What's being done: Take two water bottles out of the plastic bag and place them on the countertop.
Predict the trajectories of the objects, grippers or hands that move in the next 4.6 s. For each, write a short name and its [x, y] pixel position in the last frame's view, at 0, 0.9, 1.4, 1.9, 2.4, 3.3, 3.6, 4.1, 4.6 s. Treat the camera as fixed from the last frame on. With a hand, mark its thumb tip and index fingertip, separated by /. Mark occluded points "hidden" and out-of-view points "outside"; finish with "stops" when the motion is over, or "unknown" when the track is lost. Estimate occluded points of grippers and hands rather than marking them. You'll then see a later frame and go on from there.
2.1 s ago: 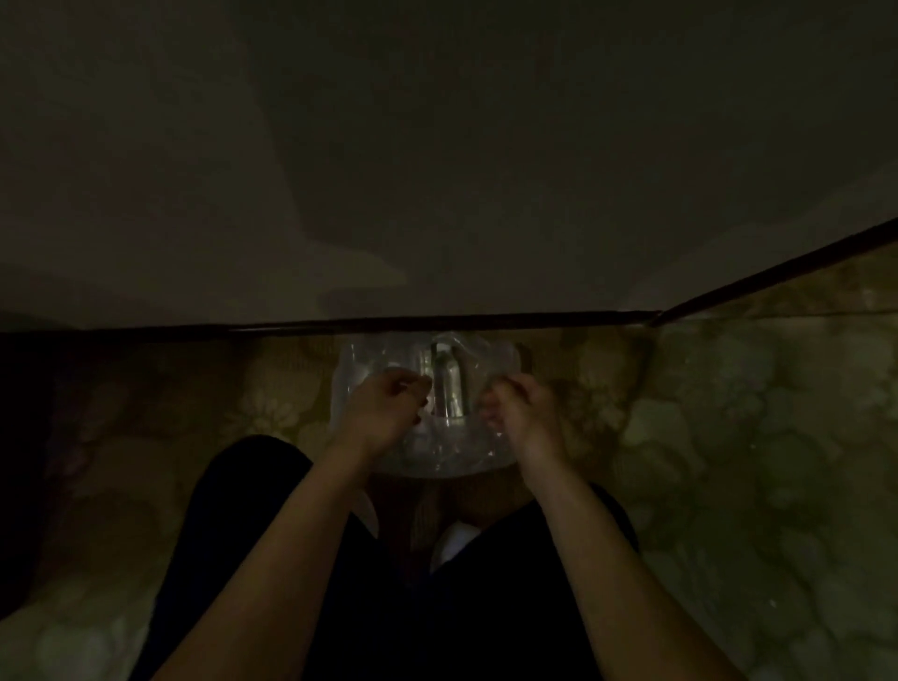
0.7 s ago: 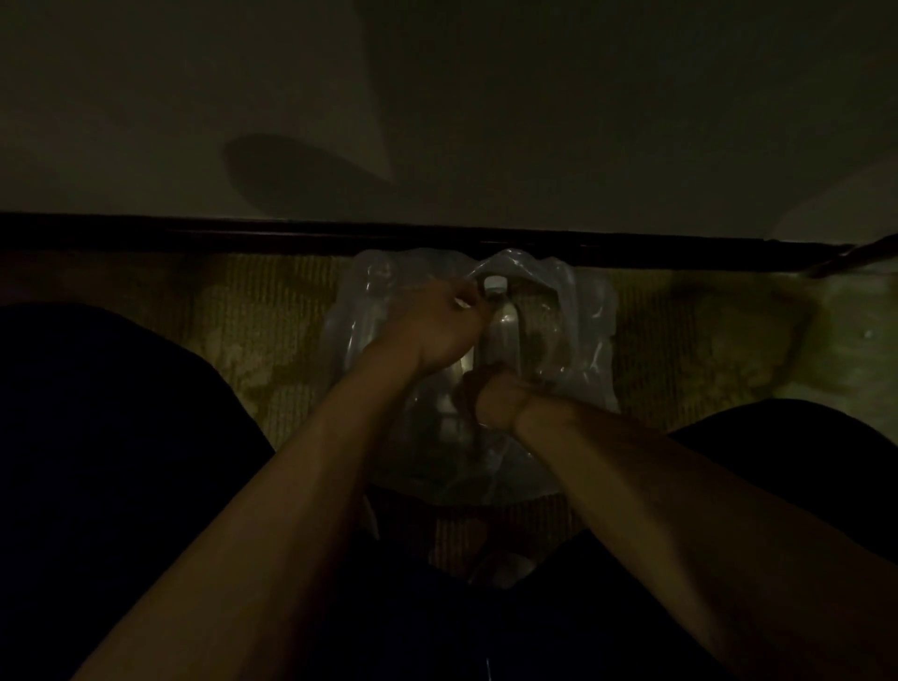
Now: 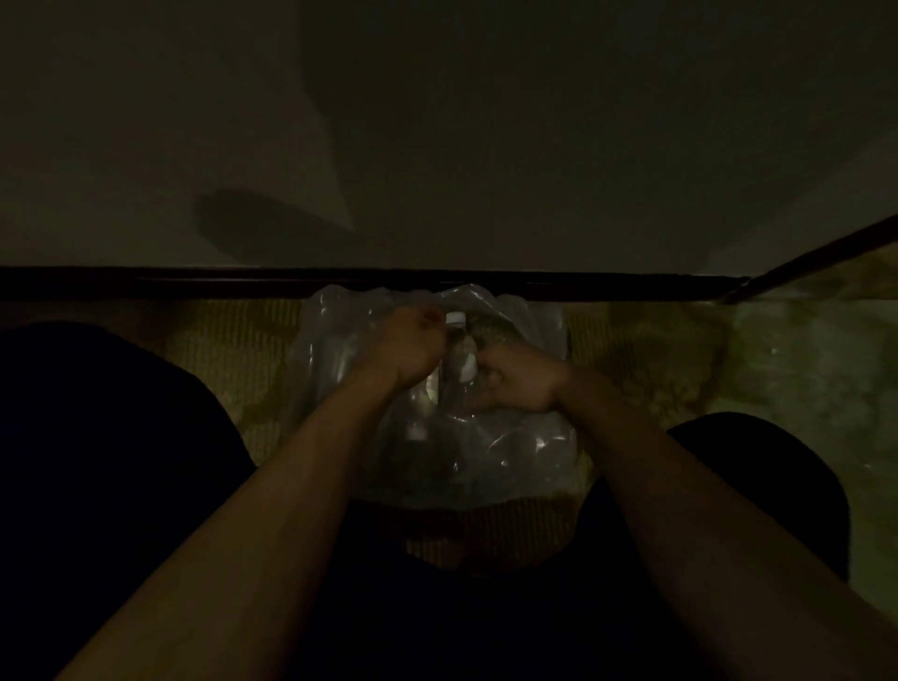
clear water bottle with white cap: [463, 386] [423, 323] [434, 342] [420, 295] hidden hidden hidden hidden hidden
left hand: [447, 326]/[458, 324] [437, 278]/[451, 301] [454, 293]/[461, 326] [397, 201]/[474, 269] unknown
right hand: [461, 404]/[461, 385] [447, 386]/[458, 391] [457, 382]/[463, 386] [489, 311]/[483, 337] unknown

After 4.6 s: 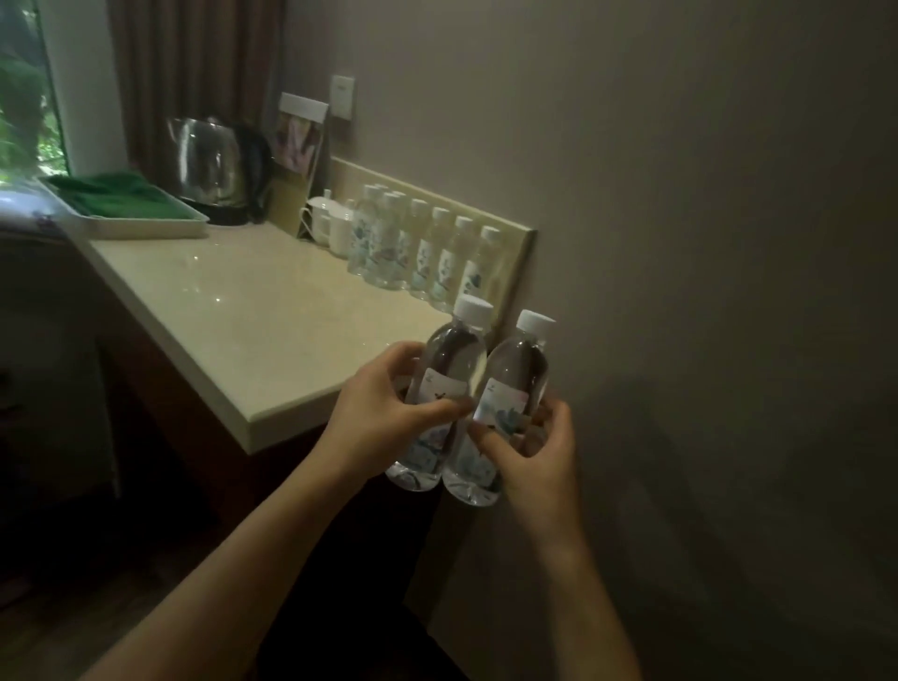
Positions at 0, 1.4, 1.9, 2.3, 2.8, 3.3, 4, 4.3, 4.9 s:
clear water bottle with white cap: [439, 396] [399, 256] [401, 252] [408, 254] [410, 253] [410, 252] [412, 254] [412, 254] [398, 246]
clear water bottle with white cap: [501, 410] [430, 267] [428, 261] [429, 261] [432, 261] [432, 260] [436, 263] [435, 263] [422, 251]
left hand: [474, 406]/[447, 360] [408, 258]/[400, 241] [399, 276]/[391, 267] [398, 282]/[390, 275] [397, 281]/[390, 282] [396, 281]/[387, 283] [396, 283]/[389, 280] [397, 283]/[390, 284] [414, 255]/[406, 272]
right hand: [472, 430]/[514, 392] [406, 273]/[436, 271] [402, 281]/[431, 282] [402, 287]/[426, 293] [405, 286]/[432, 293] [400, 285]/[437, 293] [407, 288]/[434, 297] [406, 287]/[435, 295] [419, 262]/[442, 268]

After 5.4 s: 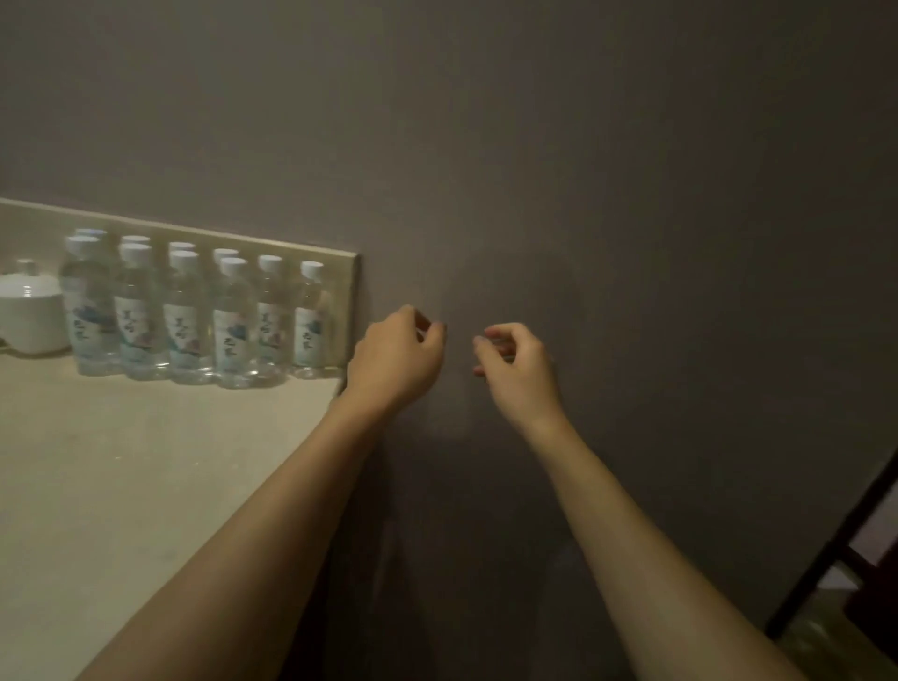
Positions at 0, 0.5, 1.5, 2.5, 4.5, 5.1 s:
clear water bottle with white cap: hidden hidden hidden [669, 651] outside outside
left hand: [448, 318]/[437, 334] [642, 423]/[649, 434] [644, 580]/[650, 597] outside outside outside
right hand: [474, 335]/[479, 333] [687, 434]/[694, 431] [683, 625]/[674, 609] outside outside outside

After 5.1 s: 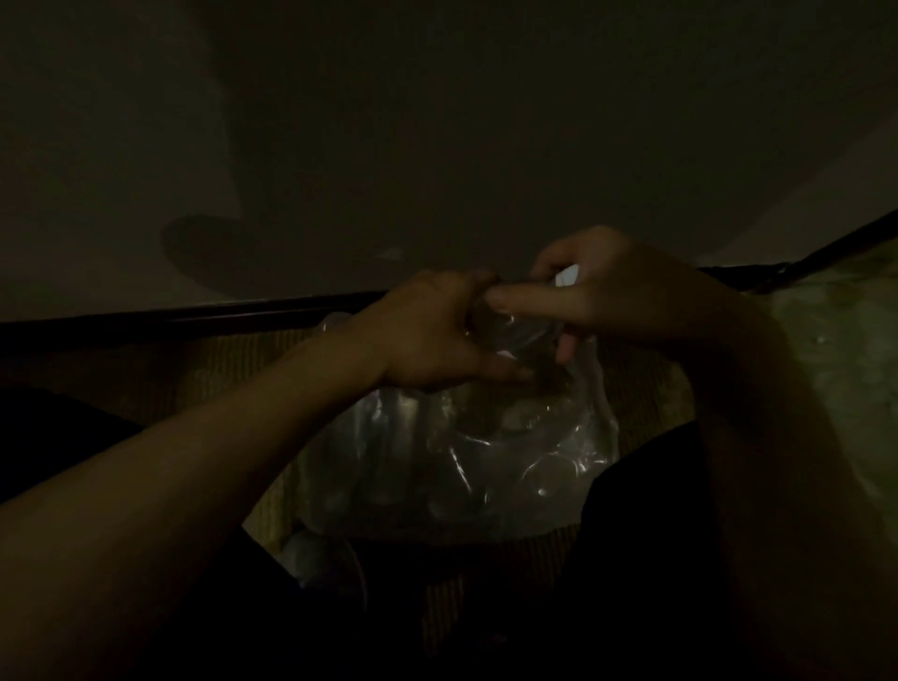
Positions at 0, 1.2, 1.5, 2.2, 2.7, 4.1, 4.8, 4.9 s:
clear water bottle with white cap: [516, 317] [390, 357] [416, 350] [444, 307] [353, 237] hidden hidden hidden
clear water bottle with white cap: [397, 442] hidden hidden [515, 336] hidden hidden hidden hidden
clear plastic bag: [460, 424] [454, 429] [452, 431] [447, 485] [447, 485] [447, 485] hidden hidden
left hand: [526, 366]/[516, 305] [419, 340]/[392, 349] [461, 333]/[427, 332] [485, 277]/[485, 274] unknown

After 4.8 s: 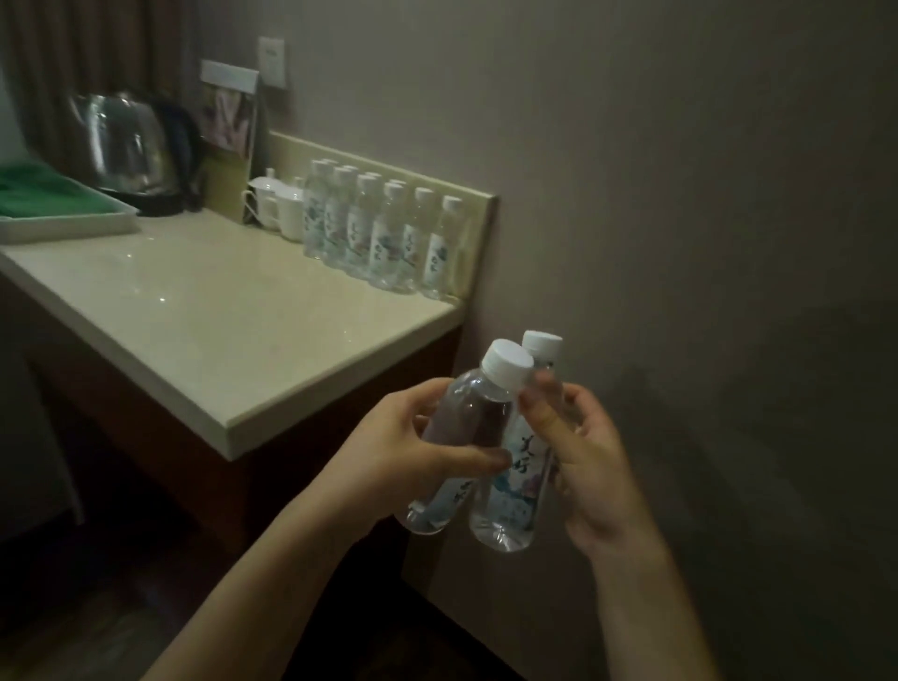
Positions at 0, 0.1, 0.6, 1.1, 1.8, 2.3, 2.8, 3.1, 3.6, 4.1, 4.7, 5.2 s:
clear water bottle with white cap: [463, 438] [444, 424] [409, 307] [358, 248] [350, 240] [361, 242] [350, 232] [339, 229] stops
clear water bottle with white cap: [519, 444] [495, 432] [450, 319] [397, 259] [397, 261] [413, 248] stops
left hand: [500, 471]/[497, 408] [480, 453]/[477, 391] [439, 314]/[430, 281] [381, 251]/[365, 231] [359, 234]/[367, 224] [369, 256]/[371, 238] [355, 248]/[357, 228] [340, 243]/[344, 220] [330, 253]/[328, 233] stops
right hand: [527, 399]/[522, 384] [502, 385]/[500, 375] [454, 278]/[457, 277] [386, 226]/[407, 227] [370, 266]/[396, 266] [391, 253]/[425, 251] [394, 266]/[421, 272] [391, 265]/[421, 274] [392, 268]/[417, 278] stops

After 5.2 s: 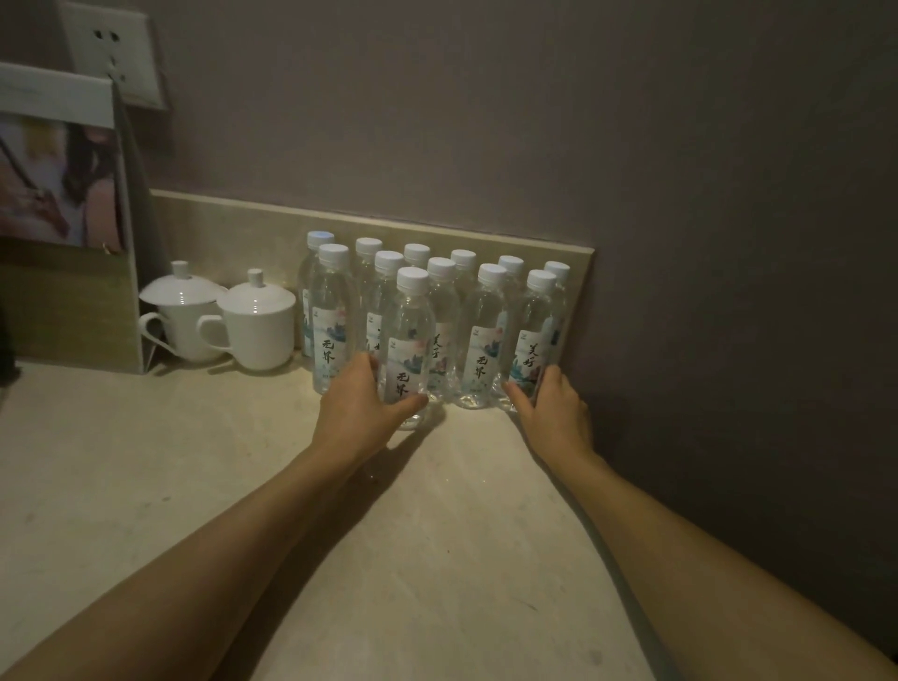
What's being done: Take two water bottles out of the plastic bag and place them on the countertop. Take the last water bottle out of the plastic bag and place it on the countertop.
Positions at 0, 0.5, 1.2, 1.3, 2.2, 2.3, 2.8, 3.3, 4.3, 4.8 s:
left hand: [427, 397]/[394, 370] [480, 398]/[442, 426] outside outside outside outside [872, 630]/[876, 647] outside outside unknown
right hand: [506, 381]/[537, 384] [526, 382]/[563, 363] outside outside outside outside outside outside outside unknown

